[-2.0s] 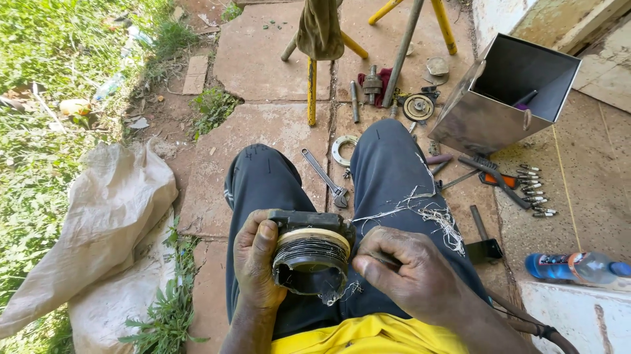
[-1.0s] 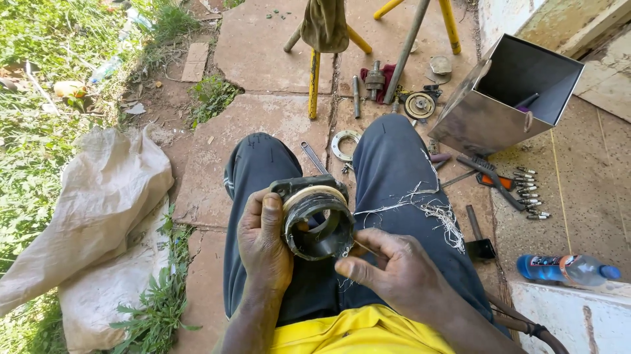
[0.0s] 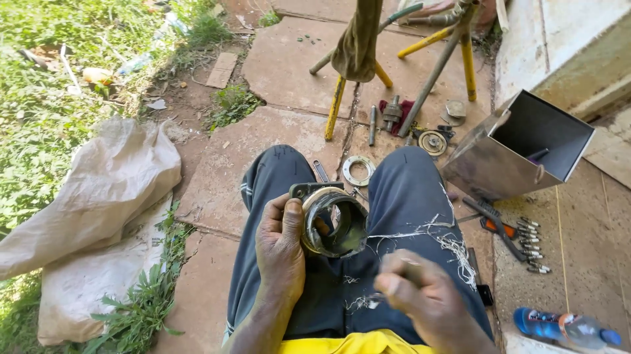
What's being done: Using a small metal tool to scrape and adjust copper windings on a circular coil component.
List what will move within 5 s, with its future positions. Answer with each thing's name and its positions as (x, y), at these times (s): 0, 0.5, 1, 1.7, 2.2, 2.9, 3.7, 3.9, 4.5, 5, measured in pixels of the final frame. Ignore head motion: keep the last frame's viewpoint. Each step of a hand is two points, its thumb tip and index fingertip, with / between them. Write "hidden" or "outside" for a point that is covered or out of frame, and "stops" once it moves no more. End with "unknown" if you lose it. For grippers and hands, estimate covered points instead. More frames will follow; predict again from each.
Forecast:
black threaded flange fitting with tan ring: (331, 218) (332, 227) (346, 232) (357, 237) (362, 240) (358, 272) stops
flat metal blade with holes: (412, 274) (507, 229) (396, 233) (460, 245) (429, 244) (414, 271) (405, 275) (402, 281) (403, 279) (410, 272)
left hand: (293, 207)/(300, 196) (302, 215)/(310, 201) (342, 236)/(334, 214) (347, 241)/(344, 202) (361, 259)/(362, 211) (365, 233)/(370, 254) (365, 226)/(372, 249) stops
right hand: (386, 282)/(388, 289) (492, 224)/(470, 229) (377, 237)/(373, 246) (471, 230)/(430, 237) (414, 248)/(402, 233) (399, 286)/(400, 268) (386, 287)/(387, 274) (383, 292)/(385, 281) (382, 292)/(386, 279) (394, 285)/(397, 270)

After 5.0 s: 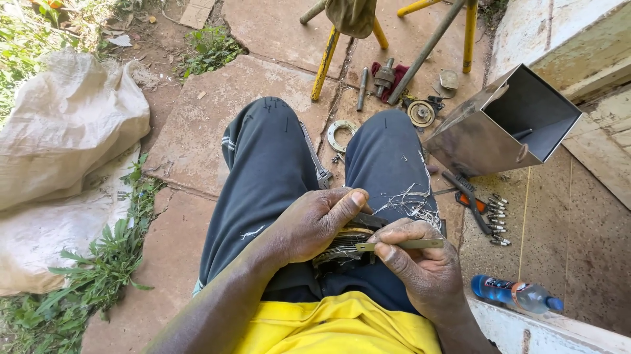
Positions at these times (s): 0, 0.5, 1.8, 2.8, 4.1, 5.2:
flat metal blade with holes: (400, 245) (394, 249) (421, 244) (415, 241) (386, 266) (370, 270)
left hand: (358, 195)/(363, 218) (357, 190)/(361, 219) (352, 208)/(377, 211) (350, 239)/(369, 216) (352, 189)/(343, 214) (354, 189)/(349, 210)
right hand: (382, 256)/(387, 242) (364, 257)/(367, 246) (411, 250)/(404, 231) (404, 252)/(404, 234) (384, 277)/(374, 254) (370, 280)/(370, 271)

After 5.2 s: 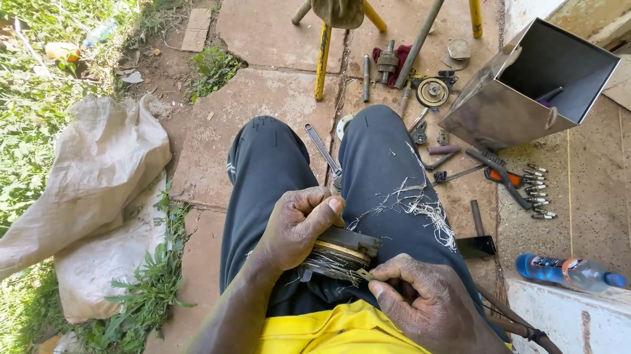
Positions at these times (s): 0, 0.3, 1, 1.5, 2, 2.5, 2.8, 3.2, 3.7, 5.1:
black threaded flange fitting with tan ring: (340, 255) (341, 255) (344, 264) (342, 264) (344, 267) (345, 266) (347, 265) (341, 258) (336, 260) (342, 268)
flat metal blade with holes: (377, 281) (376, 282) (372, 282) (378, 285) (378, 291) (379, 290) (384, 290) (393, 275) (384, 281) (427, 260)
left hand: (341, 203)/(342, 224) (342, 204)/(342, 224) (349, 217)/(329, 239) (344, 215)/(331, 238) (351, 220)/(330, 242) (351, 219)/(335, 240) (352, 216)/(331, 240) (320, 201)/(345, 227) (309, 201)/(342, 209) (326, 243)/(320, 246)
right hand: (378, 292)/(377, 282) (378, 294)/(377, 283) (368, 292)/(366, 282) (379, 296)/(376, 286) (368, 296)/(366, 282) (375, 298)/(375, 280) (377, 298)/(375, 282) (393, 285)/(387, 271) (371, 289)/(367, 265) (435, 260)/(407, 239)

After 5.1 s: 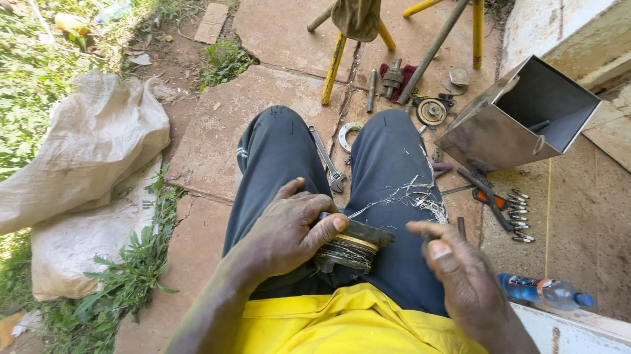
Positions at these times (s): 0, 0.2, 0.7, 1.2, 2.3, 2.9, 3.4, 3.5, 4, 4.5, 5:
flat metal blade with holes: (430, 246) (406, 251) (401, 262) (390, 256) (394, 256) (393, 254) (400, 255) (398, 258) (386, 254) (362, 259) (386, 255)
left hand: (343, 216)/(330, 225) (338, 216)/(339, 216) (355, 215)/(363, 221) (355, 212)/(364, 218) (356, 210)/(364, 220) (357, 208)/(365, 221) (348, 224)/(360, 220) (355, 215)/(358, 224) (354, 205)/(355, 221) stops
right hand: (439, 245)/(411, 227) (403, 263)/(397, 230) (395, 265)/(395, 241) (381, 259)/(382, 244) (379, 261)/(383, 245) (378, 259)/(380, 242) (387, 265)/(391, 245) (386, 270)/(390, 249) (374, 263)/(374, 245) (357, 265)/(356, 250) (376, 262)/(380, 249)

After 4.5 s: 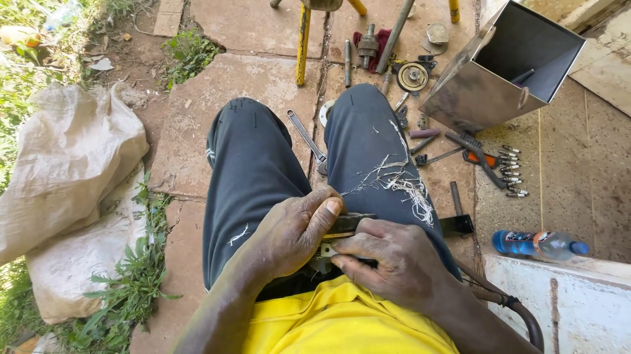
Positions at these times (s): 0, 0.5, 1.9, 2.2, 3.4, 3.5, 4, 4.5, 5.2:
black threaded flange fitting with tan ring: (338, 233) (337, 236) (350, 221) (350, 217) (343, 220) (341, 221) (315, 215) (288, 167) (300, 166)
flat metal blade with holes: (345, 256) (369, 248) (393, 228) (385, 231) (396, 211) (402, 208) (442, 212) (455, 273) (384, 232)
left hand: (334, 204)/(335, 215) (331, 199)/(339, 215) (328, 207)/(339, 202) (336, 214)/(343, 201) (317, 207)/(332, 194) (313, 204)/(331, 196) (267, 192)/(283, 184) (234, 165)/(256, 140) (271, 176)/(270, 139)
right hand: (340, 262)/(337, 247) (360, 256)/(362, 243) (381, 238)/(378, 224) (368, 240)/(372, 216) (382, 218)/(382, 219) (389, 215)/(391, 218) (428, 219)/(427, 218) (442, 288)/(441, 292) (411, 208)/(410, 214)

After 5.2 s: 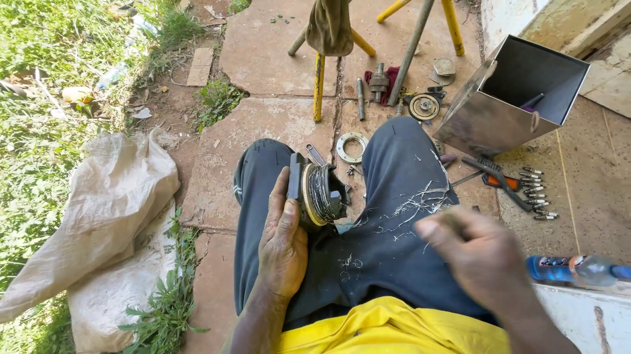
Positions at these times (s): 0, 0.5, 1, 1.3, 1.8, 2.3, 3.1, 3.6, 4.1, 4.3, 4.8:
black threaded flange fitting with tan ring: (317, 194) (321, 203) (316, 201) (319, 201) (318, 204) (336, 226) (346, 244) (346, 242) (351, 240) stops
flat metal blade with holes: (401, 255) (364, 236) (372, 232) (357, 237) (423, 219) (496, 200) (378, 273) (383, 283) (378, 276) (386, 285) (386, 281)
left hand: (291, 204)/(288, 170) (293, 206)/(289, 173) (288, 205)/(284, 174) (293, 208)/(286, 174) (304, 212)/(288, 175) (320, 209)/(321, 186) (316, 222)/(319, 206) (326, 228)/(313, 208) (340, 235)/(331, 204) stops
right hand: (426, 230)/(426, 236) (347, 252)/(349, 221) (354, 251)/(352, 228) (338, 247)/(341, 246) (405, 227)/(401, 222) (498, 216)/(480, 208) (370, 274)/(373, 268) (376, 269)/(378, 270) (371, 264)/(377, 264) (377, 270)/(382, 274) (377, 267)/(381, 269)

